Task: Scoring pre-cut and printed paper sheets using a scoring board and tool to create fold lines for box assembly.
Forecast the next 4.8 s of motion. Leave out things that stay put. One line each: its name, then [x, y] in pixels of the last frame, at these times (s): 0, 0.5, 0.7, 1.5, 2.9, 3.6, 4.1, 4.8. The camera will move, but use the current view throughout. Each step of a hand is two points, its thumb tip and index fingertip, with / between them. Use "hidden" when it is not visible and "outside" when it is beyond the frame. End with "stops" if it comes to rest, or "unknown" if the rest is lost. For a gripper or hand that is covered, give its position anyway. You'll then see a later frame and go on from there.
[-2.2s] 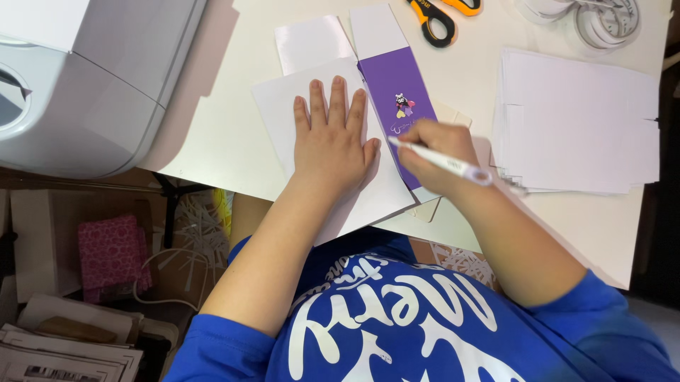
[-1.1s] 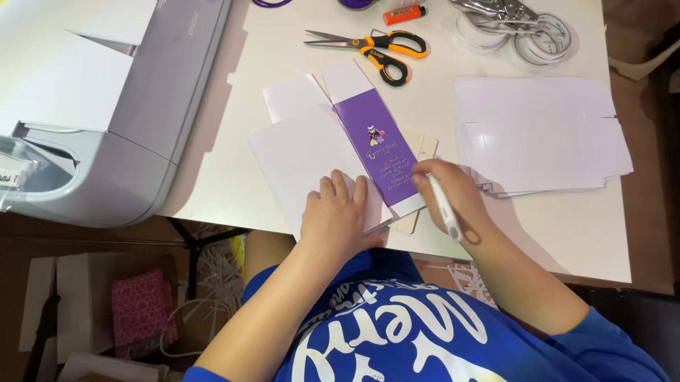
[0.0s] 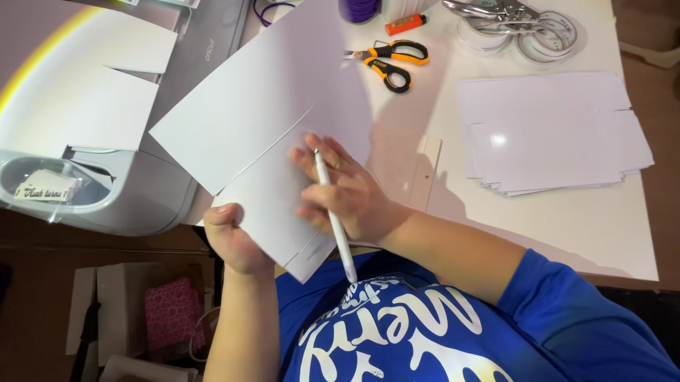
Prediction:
white scoring stylus: [336, 218] [372, 215] [445, 144] [645, 140] [478, 143] [454, 130] [497, 109] [416, 168]
purple and white printed box template: [278, 106] [313, 168] [322, 163] [540, 134] [533, 132] [548, 134] stops
plain white rectangular sheet: [278, 207] [335, 233] [347, 236] [358, 192] [366, 181] hidden hidden [393, 162]
purple and white printed box template: [74, 76] [74, 76] [74, 76] [74, 76] outside [250, 167] [355, 190] [298, 166]
left hand: [232, 205]/[259, 145] [249, 191]/[284, 164] [255, 187]/[287, 162] [294, 176]/[292, 152] [120, 124]/[110, 121] [356, 195]/[362, 199] [350, 163]/[320, 107] [248, 187]/[251, 176]
right hand: [295, 211]/[303, 195] [340, 212]/[346, 187] [416, 137]/[437, 126] [641, 138]/[654, 130] [456, 140]/[472, 125] [395, 136]/[412, 128] [450, 131]/[453, 115] [394, 189]/[419, 155]

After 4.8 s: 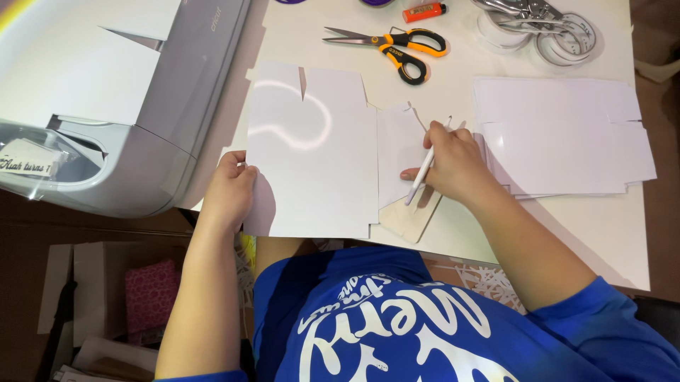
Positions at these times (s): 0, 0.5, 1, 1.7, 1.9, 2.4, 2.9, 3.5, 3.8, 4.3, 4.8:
white scoring stylus: [427, 162] [507, 96] [415, 124] [390, 142] stops
plain white rectangular sheet: [402, 154] [450, 76] [460, 90] stops
purple and white printed box template: [310, 152] [325, 167] [328, 162] [327, 167] [326, 167] [325, 164] [323, 168] [325, 159] stops
left hand: [248, 170]/[251, 158] [269, 196]/[261, 164] [270, 186]/[260, 158] [376, 159]/[368, 121] [376, 155]/[356, 121] [373, 147]/[353, 117] [367, 140]/[353, 114] [371, 252]/[377, 171] [370, 247]/[377, 172] [362, 138]/[361, 112] [363, 137]/[355, 111]
right hand: [402, 183]/[430, 149] [500, 88]/[524, 83] [394, 116]/[413, 106] [377, 135]/[387, 124] [376, 135]/[387, 124] [373, 137]/[383, 126] stops

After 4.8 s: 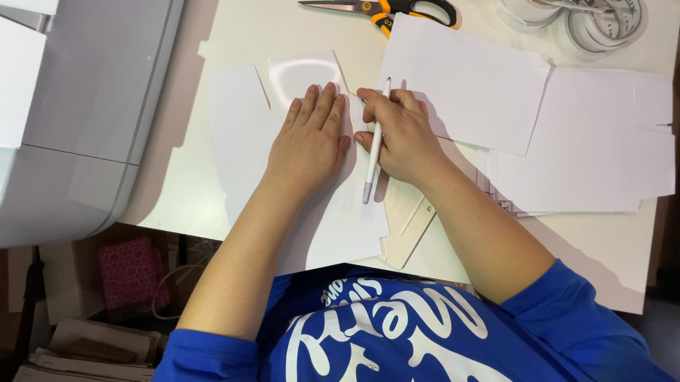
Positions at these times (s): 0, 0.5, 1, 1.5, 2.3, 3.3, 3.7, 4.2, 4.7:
white scoring stylus: [376, 141] [377, 141] [376, 141] [374, 141] [395, 130] [402, 166] stops
left hand: [347, 136]/[338, 100] [346, 136]/[339, 100] [346, 135]/[339, 100] [348, 137]/[333, 101] [354, 157]/[332, 114] [361, 270]/[359, 178] [364, 266]/[360, 177] [373, 264]/[363, 176] [365, 155]/[350, 111]
right hand: [359, 135]/[368, 122] [359, 134]/[369, 120] [358, 132]/[365, 121] [357, 133]/[364, 121] [375, 116]/[375, 84] [374, 175]/[397, 151] stops

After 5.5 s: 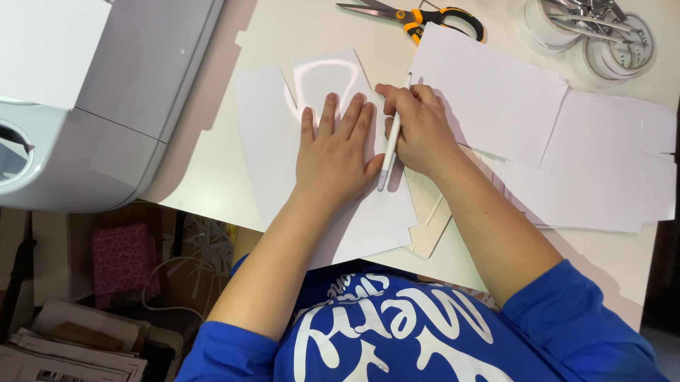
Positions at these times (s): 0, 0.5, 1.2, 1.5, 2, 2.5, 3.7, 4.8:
white scoring stylus: [394, 134] [440, 93] [431, 113] [449, 166] [478, 210] [428, 113] [476, 228] [468, 214]
left hand: [382, 154]/[367, 107] [386, 153]/[364, 102] [372, 144]/[363, 102] [371, 143]/[363, 101] [372, 142]/[364, 100] [369, 144]/[363, 105] [371, 142]/[364, 105] [389, 242]/[416, 189]
right hand: [387, 121]/[388, 112] [396, 88]/[398, 87] [398, 110]/[401, 118] [411, 156]/[414, 166] [437, 220]/[437, 226] [389, 105]/[387, 95] [428, 222]/[421, 213] [443, 190]/[439, 170]

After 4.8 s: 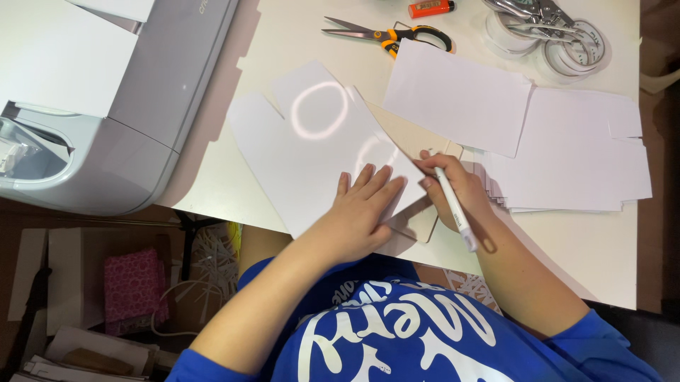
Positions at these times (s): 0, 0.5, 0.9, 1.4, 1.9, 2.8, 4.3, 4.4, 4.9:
white scoring stylus: [453, 202] [458, 152] [405, 129] [382, 126] [396, 137] [435, 111] [509, 102] [503, 108] [434, 114]
plain white rectangular sheet: [458, 98] [458, 98] [458, 98] [458, 98] [458, 98] [458, 98] [473, 107] [459, 116] [400, 113]
purple and white printed box template: [324, 157] [334, 182] [331, 181] [312, 183] [313, 186] [313, 184] [333, 177] [346, 176] [365, 187]
left hand: [381, 229]/[401, 181] [415, 209]/[407, 157] [397, 236]/[392, 182] [363, 204]/[368, 179] [381, 177]/[354, 134] [391, 198]/[371, 145] [352, 216]/[375, 182] [367, 224]/[390, 193] [377, 247]/[409, 235]
right hand: [428, 182]/[423, 165] [427, 145]/[430, 128] [400, 115]/[402, 97] [371, 116]/[381, 95] [381, 120]/[390, 115] [418, 89]/[431, 83] [522, 92]/[526, 83] [530, 108]/[512, 91] [433, 110]/[426, 103]

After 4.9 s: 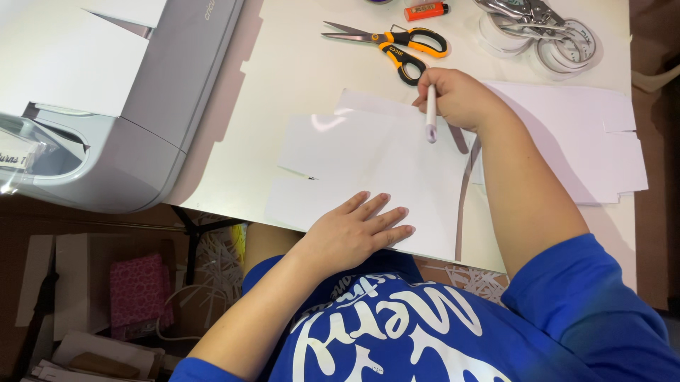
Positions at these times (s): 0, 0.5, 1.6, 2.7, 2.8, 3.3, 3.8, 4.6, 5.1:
white scoring stylus: [431, 111] [436, 93] [447, 118] [421, 118] [437, 114] [451, 144] [415, 155] [400, 148] [402, 148]
plain white rectangular sheet: [398, 111] [391, 114] [386, 125] [339, 141] [330, 140] [351, 138] [344, 193] [332, 198] [328, 199]
purple and white printed box template: [367, 183] [368, 173] [333, 126] [359, 107] [349, 105] [345, 101] [320, 164] [313, 173] [315, 172]
left hand: [379, 240]/[410, 228] [378, 230]/[405, 217] [411, 121]/[389, 91] [315, 152]/[303, 127] [310, 153]/[292, 128] [348, 164]/[324, 151] [398, 232]/[405, 177] [389, 228]/[392, 194] [378, 236]/[390, 203]
right hand: [430, 107]/[424, 101] [419, 109]/[413, 108] [416, 100]/[420, 96] [406, 103]/[432, 81] [410, 105]/[427, 92] [411, 137]/[429, 113] [393, 157]/[391, 126] [394, 129]/[392, 110] [395, 130]/[390, 115]

